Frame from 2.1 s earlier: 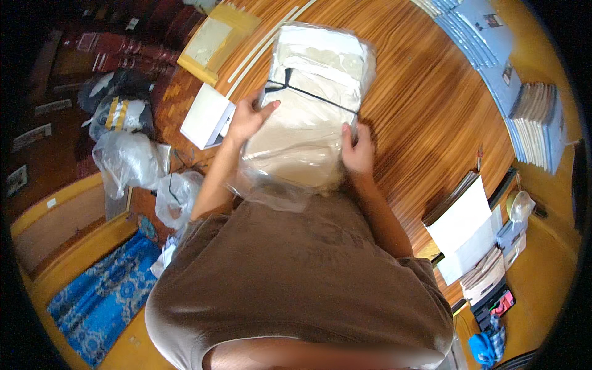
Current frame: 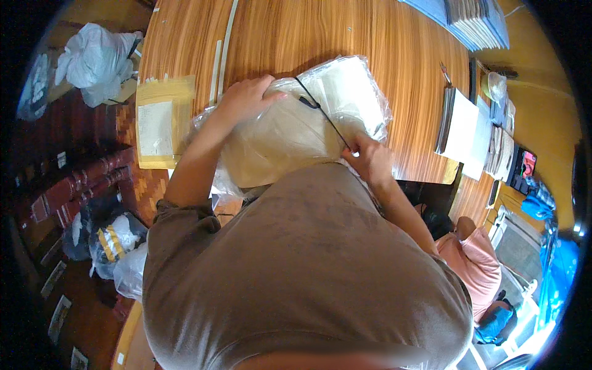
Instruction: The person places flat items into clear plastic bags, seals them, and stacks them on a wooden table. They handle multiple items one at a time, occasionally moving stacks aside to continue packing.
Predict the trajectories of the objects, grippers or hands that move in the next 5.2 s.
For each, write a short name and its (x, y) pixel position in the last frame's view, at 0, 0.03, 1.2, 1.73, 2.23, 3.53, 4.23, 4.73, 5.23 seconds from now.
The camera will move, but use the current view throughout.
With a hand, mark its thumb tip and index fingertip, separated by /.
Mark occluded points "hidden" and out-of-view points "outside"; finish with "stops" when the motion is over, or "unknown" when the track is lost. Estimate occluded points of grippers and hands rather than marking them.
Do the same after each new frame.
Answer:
bundle of bagged sheets tied with black cord: (301, 123) (301, 122) (252, 77) (250, 85) (242, 70) (305, 68) stops
beige sheet in clear bag: hidden hidden (306, 106) (365, 81) (435, 98) stops
beige sheet in clear bag: hidden hidden hidden (260, 84) (263, 76) (376, 88) (385, 122) (383, 122) (428, 140)
white sheet in clear bag: hidden hidden hidden hidden hidden (403, 137) (449, 118) stops
left hand: (283, 95)/(268, 83) (283, 96)/(268, 83) (204, 77)/(212, 80) (212, 98)/(203, 91) (233, 103)/(211, 85) (347, 105)/(336, 79) (387, 132)/(384, 121) (348, 102)/(340, 90) (335, 57)/(330, 55)
right hand: (346, 150)/(355, 149) (348, 148)/(357, 147) (273, 51)/(303, 36) (398, 53)/(403, 50) (314, 78)/(323, 77) (408, 109)/(405, 109) (406, 136)/(408, 135) (410, 139)/(408, 133) (441, 160)/(439, 156)

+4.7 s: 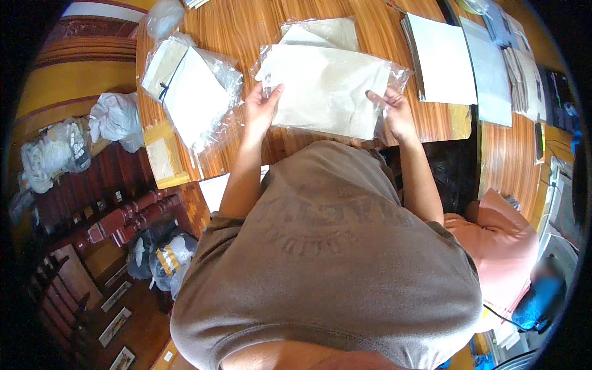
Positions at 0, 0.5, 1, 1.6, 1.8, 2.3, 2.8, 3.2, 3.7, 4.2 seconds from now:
beige sheet in clear bag: (324, 90) (384, 85) (325, 87) (309, 67) (323, 62) (295, 44) stops
white sheet in clear bag: (298, 37) (298, 37) (298, 37) (323, 89) (329, 103) (332, 87) (341, 83) (341, 79) (307, 75) (321, 57)
left hand: (281, 87)/(275, 80) (249, 56)/(250, 56) (287, 65)/(285, 61) (277, 30)/(273, 21) (309, 36)/(298, 13) (313, 76)/(309, 67) (333, 99)/(328, 87) (339, 98)/(328, 74) (293, 64)/(292, 63) (315, 70)/(312, 62)
right hand: (367, 95)/(365, 90) (427, 106)/(426, 103) (362, 93)/(361, 90) (376, 92)/(390, 81) (373, 90)/(376, 88) (375, 92)/(386, 84) (369, 94)/(371, 88) (354, 88)/(348, 88) (323, 104)/(333, 96) (351, 106)/(352, 95)

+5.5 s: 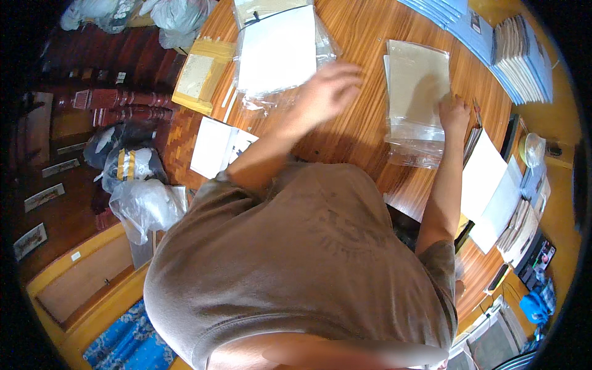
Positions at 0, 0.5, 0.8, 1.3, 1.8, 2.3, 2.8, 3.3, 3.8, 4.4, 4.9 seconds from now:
bundle of bagged sheets tied with black cord: (276, 46) (276, 46) (276, 46) (276, 46) (276, 46) (276, 46) (271, 28) (256, 24) stops
cream sheet in clear bag: (278, 53) (293, 54) (301, 60) (304, 48) (474, 70) (431, 91) (431, 91) (431, 91) (431, 91) (431, 91) hidden
tan and white sheet in clear bag: hidden hidden hidden hidden (278, 39) (278, 39) (282, 49) (276, 57) (290, 60) (356, 92) (432, 86)
left hand: (352, 92)/(354, 73) (291, 87)/(283, 62) (292, 117)/(293, 74) (298, 92)/(302, 84) (294, 133)/(298, 109) (271, 53)/(271, 40) (250, 49)/(245, 38) (257, 82)/(253, 75) (273, 92)/(275, 82) (326, 144)/(329, 126) (248, 71)/(252, 65)
right hand: (440, 101)/(453, 96) (332, 88)/(331, 88) (351, 79)/(349, 88) (416, 71)/(379, 70) (471, 123)/(481, 121) (324, 44)/(343, 38) (346, 46)/(350, 50) (331, 75)/(338, 88) (363, 100)/(363, 92) (393, 101)/(395, 95) (416, 107)/(430, 102)

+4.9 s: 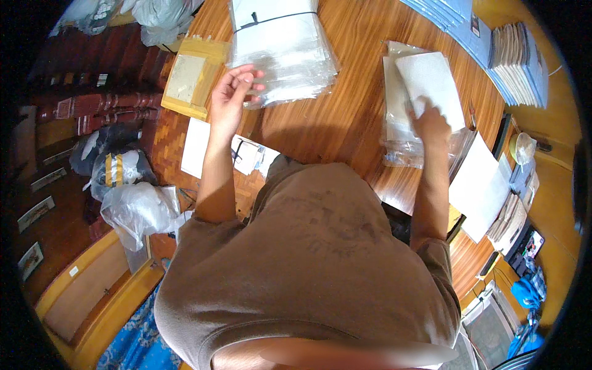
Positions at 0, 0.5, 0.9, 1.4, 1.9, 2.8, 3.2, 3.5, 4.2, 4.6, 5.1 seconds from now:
bundle of bagged sheets tied with black cord: (280, 44) (270, 41) (278, 57) (281, 62) (281, 68) (290, 81) (286, 80) (293, 83) (280, 56) (301, 38) (301, 38)
tan and white sheet in clear bag: (431, 91) (417, 80) stops
loose stack of bagged sheets: hidden hidden hidden hidden hidden hidden hidden hidden (361, 109) (389, 120) (400, 147)
left hand: (250, 77)/(252, 69) (248, 37)/(244, 31) (246, 72)/(249, 78) (290, 59)/(285, 55) (281, 33)/(278, 30) (283, 46)/(279, 21) (288, 35)/(285, 33) (286, 25)/(281, 23) (269, 24)/(265, 18) (302, 94)/(311, 71) (353, 121)/(374, 98)
right hand: (415, 111)/(428, 105) (309, 39)/(329, 37) (311, 58)/(343, 54) (307, 63)/(346, 70) (301, 66)/(336, 81) (306, 62)/(334, 53) (300, 64)/(335, 69) (313, 69)/(345, 74) (392, 99)/(405, 105) (427, 139)/(430, 139) (444, 153)/(435, 148)

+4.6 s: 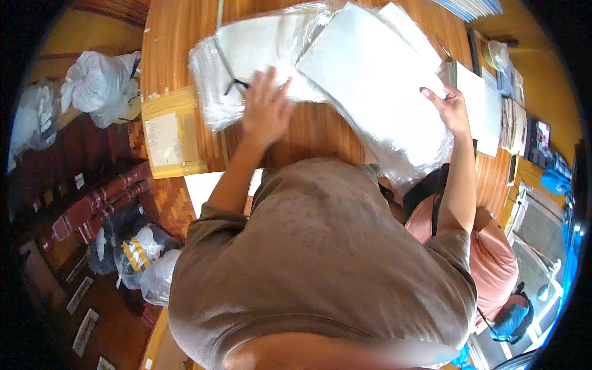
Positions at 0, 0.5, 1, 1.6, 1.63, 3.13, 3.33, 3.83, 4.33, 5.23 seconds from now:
loose stack of bagged sheets: (379, 88) (402, 109) (444, 75) (409, 112) (410, 113) (429, 110) (425, 108) (402, 108) (395, 114) (382, 111)
left hand: (289, 101)/(287, 76) (352, 106)/(366, 77) (414, 87)/(406, 69) (394, 105)/(382, 77) (394, 105)/(382, 78) (402, 93)/(394, 71) (399, 97)/(391, 73) (375, 93)/(369, 73) (372, 62)/(361, 50) (360, 79)/(335, 63)
right hand: (422, 91)/(423, 89) (442, 97)/(431, 96) (493, 138)/(478, 111) (429, 138)/(452, 113) (438, 136)/(465, 113) (507, 67)/(491, 63) (512, 71)/(499, 61) (456, 140)/(456, 126) (429, 125)/(424, 126) (401, 166)/(395, 166)

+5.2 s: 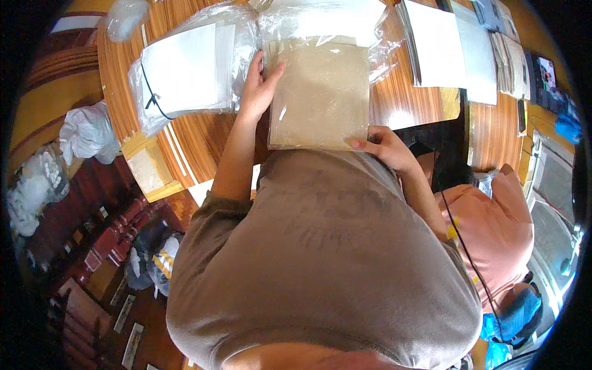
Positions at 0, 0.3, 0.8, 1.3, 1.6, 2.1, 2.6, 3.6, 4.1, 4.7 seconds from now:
loose stack of bagged sheets: (319, 88) (323, 86) (307, 71) (324, 94) (328, 84) outside outside (349, 78) (319, 125) (329, 114)
left hand: (284, 62)/(262, 54) (287, 67)/(266, 59) (272, 68)/(271, 58) (280, 72)/(288, 75) (281, 65)/(282, 60) (282, 38)/(290, 17) (202, 98)/(185, 48) (294, 101)/(284, 79) (290, 132)/(265, 94) (288, 124)/(275, 91)
right hand: (353, 144)/(354, 144) (362, 104)/(365, 97) (356, 78)/(377, 62) (378, 97)/(368, 97) (389, 91)/(379, 87) (411, 45)/(420, 29) (386, 48)/(390, 22) (485, 101)/outside (346, 128)/(357, 97) (361, 125)/(364, 89)

